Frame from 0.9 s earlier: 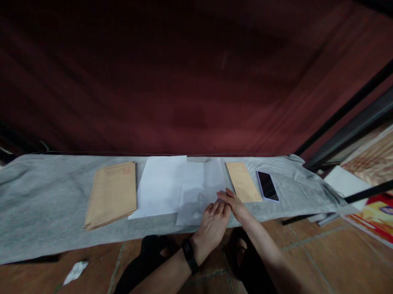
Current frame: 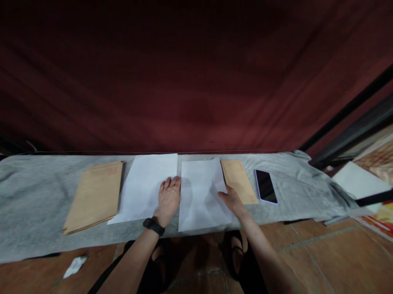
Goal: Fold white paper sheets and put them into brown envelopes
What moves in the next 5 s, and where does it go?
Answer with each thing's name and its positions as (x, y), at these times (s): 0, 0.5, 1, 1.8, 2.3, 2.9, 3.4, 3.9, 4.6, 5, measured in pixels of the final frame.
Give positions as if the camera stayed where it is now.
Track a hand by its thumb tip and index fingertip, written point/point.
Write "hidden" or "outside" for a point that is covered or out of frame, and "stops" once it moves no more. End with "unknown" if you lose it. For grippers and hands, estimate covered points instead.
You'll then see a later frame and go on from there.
white paper sheet: (203, 193) (202, 190) (202, 191) (201, 190) (200, 192) (202, 190) (204, 190) (203, 187) stops
left hand: (176, 188)/(180, 180) (204, 199)/(201, 185) (197, 193)/(197, 180) (208, 191)/(209, 182) (213, 168)/(213, 161) (203, 192)/(202, 182) (207, 227)/(205, 206) (195, 219)/(205, 206) (191, 216)/(198, 201) (192, 219)/(198, 203)
right hand: (220, 194)/(217, 190) (217, 193)/(217, 177) (201, 192)/(201, 182) (210, 196)/(210, 183) (206, 193)/(210, 182) (207, 196)/(209, 183) (206, 198)/(207, 185) (205, 194)/(205, 184) (203, 194)/(202, 185) (203, 196)/(201, 185)

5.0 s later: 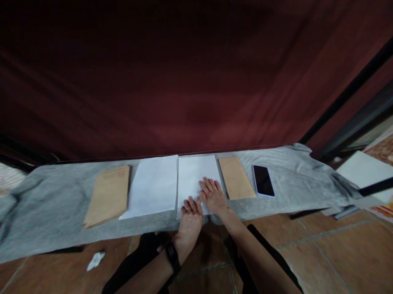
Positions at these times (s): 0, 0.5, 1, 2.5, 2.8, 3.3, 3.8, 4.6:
left hand: (191, 214)/(197, 200) (202, 190)/(202, 181) (197, 166)/(194, 160) (201, 215)/(201, 201) (198, 218)/(201, 206) (186, 216)/(194, 205) (194, 217)/(207, 204) (193, 214)/(201, 202)

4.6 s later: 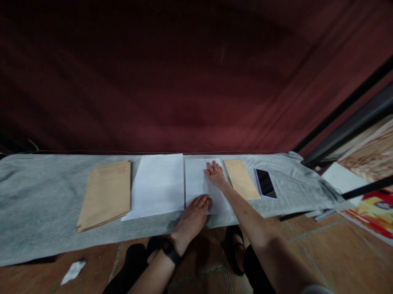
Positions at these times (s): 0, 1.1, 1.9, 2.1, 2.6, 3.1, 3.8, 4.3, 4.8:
white paper sheet: (206, 189) (214, 186) (210, 186) (215, 184) (219, 186) (207, 186) stops
left hand: (204, 213)/(212, 202) (196, 203)/(197, 201) (194, 198)/(193, 200) (195, 191)/(194, 194) (199, 190)/(198, 190) (190, 191)/(187, 181) (192, 197)/(193, 181) (200, 217)/(200, 202) (201, 213)/(205, 204)
right hand: (206, 173)/(208, 164) (239, 194)/(233, 194) (230, 199)/(227, 199) (237, 192)/(234, 194) (244, 178)/(241, 174) (225, 196)/(221, 186) (211, 205)/(209, 193) (210, 195)/(207, 185) (196, 174)/(193, 167)

